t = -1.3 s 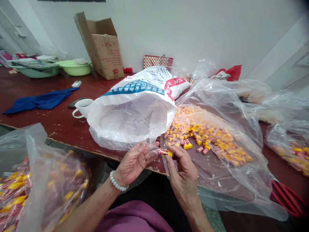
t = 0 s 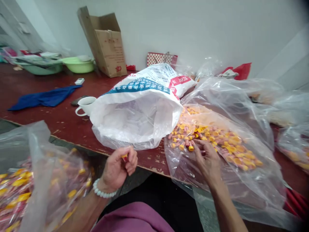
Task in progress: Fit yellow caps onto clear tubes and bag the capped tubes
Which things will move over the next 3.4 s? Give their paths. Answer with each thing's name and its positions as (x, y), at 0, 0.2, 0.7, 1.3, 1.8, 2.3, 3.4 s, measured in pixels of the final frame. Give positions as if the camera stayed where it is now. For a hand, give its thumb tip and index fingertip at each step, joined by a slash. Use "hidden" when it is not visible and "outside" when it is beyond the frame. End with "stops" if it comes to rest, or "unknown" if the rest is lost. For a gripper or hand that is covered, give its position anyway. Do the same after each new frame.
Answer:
yellow cap with red stem: (125, 157) (111, 132) (126, 130) (140, 162) (138, 160) (138, 129) (142, 160)
yellow cap with red stem: hidden hidden (194, 144) (154, 158) (148, 160) hidden (151, 161)
clear plastic tube: (126, 161) hidden hidden hidden (139, 177) hidden hidden
left hand: (129, 147)/(127, 161) (115, 124)/(116, 132) (132, 132)/(129, 134) (154, 166)/(155, 162) (153, 169)/(153, 166) (142, 134)/(138, 131) (159, 171)/(156, 168)
right hand: (193, 146)/(191, 141) (193, 146)/(188, 140) (196, 145)/(195, 143) (152, 170)/(156, 150) (147, 184)/(157, 154) (188, 144)/(186, 143) (148, 186)/(162, 154)

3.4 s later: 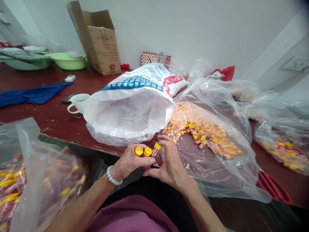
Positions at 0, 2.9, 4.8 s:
left hand: (155, 161)/(153, 159) (16, 139)/(16, 129) (148, 156)/(148, 153)
right hand: (145, 175)/(157, 145) (187, 140)/(191, 132) outside

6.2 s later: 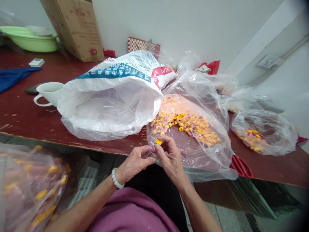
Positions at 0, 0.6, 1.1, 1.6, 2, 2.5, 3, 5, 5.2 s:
yellow cap with red stem: (158, 143) (148, 150) (148, 146) (149, 147) hidden hidden hidden hidden hidden
yellow cap with red stem: hidden hidden hidden (178, 128) (148, 147) (147, 151) (147, 155) hidden hidden
bunch of clear tubes: (148, 154) (143, 155) (144, 153) (144, 153) (144, 154) (143, 156) (144, 159) hidden hidden
left hand: (160, 158)/(159, 156) (156, 157)/(150, 162) (153, 153)/(152, 151) (155, 153)/(151, 155) (160, 159)/(153, 162) (158, 165)/(156, 163) (158, 165)/(154, 166) unknown
right hand: (158, 146)/(158, 140) (138, 175)/(148, 148) (168, 126)/(168, 126) (176, 126)/(174, 126) (153, 146)/(152, 143) (138, 175)/(146, 149) (141, 174)/(145, 156) (167, 128)/(167, 126) (169, 132)/(169, 131)

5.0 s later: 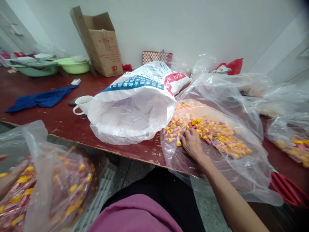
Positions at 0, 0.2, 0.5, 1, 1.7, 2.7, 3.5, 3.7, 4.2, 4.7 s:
yellow cap with red stem: hidden hidden hidden hidden hidden hidden (169, 141) (162, 149) (163, 155) (163, 152)
bunch of clear tubes: hidden hidden hidden hidden hidden hidden (149, 149) (153, 153) (153, 165) (156, 159)
right hand: (182, 135)/(182, 133) (185, 140)/(185, 138) (187, 140)/(186, 137) (190, 140)/(188, 138) (189, 139)/(190, 137) (196, 138)/(195, 137) (167, 141)/(168, 134) (164, 150)/(163, 140) (150, 172)/(159, 147) (193, 148)/(194, 148)

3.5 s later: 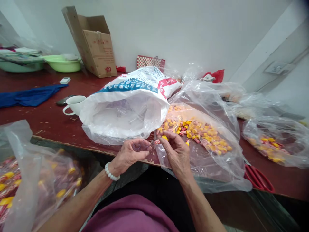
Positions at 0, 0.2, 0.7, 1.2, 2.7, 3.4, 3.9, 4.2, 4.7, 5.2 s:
yellow cap with red stem: (162, 139) (156, 146) (156, 152) (157, 150) (150, 146) hidden hidden hidden hidden hidden
yellow cap with red stem: hidden hidden (184, 147) (184, 148) (156, 147) hidden hidden hidden hidden hidden
bunch of clear tubes: (144, 147) (147, 151) (147, 162) (150, 156) (148, 155) (160, 156) (159, 161) (154, 159) outside hidden
left hand: (152, 153)/(151, 147) (154, 155)/(154, 150) (156, 153)/(158, 151) (159, 158)/(158, 150) (159, 154)/(158, 150) (166, 162)/(169, 154) (165, 165)/(170, 153) (161, 163)/(162, 150) outside (38, 126)/(37, 118)
right hand: (161, 139)/(161, 133) (158, 147)/(157, 138) (144, 169)/(153, 145) (183, 146)/(184, 147) (178, 143)/(181, 136) (169, 159)/(159, 149) (152, 169)/(155, 151) (146, 172)/(150, 149) unknown

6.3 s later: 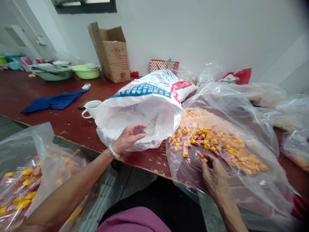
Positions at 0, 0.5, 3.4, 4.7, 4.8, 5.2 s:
yellow cap with red stem: (203, 157) (168, 167) hidden hidden hidden hidden
yellow cap with red stem: hidden hidden hidden (185, 147) (177, 146) (168, 157)
clear plastic tube: (139, 131) (157, 168) hidden hidden hidden hidden
clear plastic tube: hidden hidden hidden (142, 134) (150, 148) (154, 160)
left hand: (146, 134)/(146, 129) (170, 175)/(172, 168) (81, 136)/(85, 132) (146, 136)/(148, 133) (155, 152)/(158, 147) (164, 169)/(167, 162)
right hand: (200, 158)/(201, 153) (169, 173)/(171, 152) (189, 147)/(189, 146) (186, 149)/(189, 141) (178, 150)/(180, 140) (171, 160)/(170, 151)

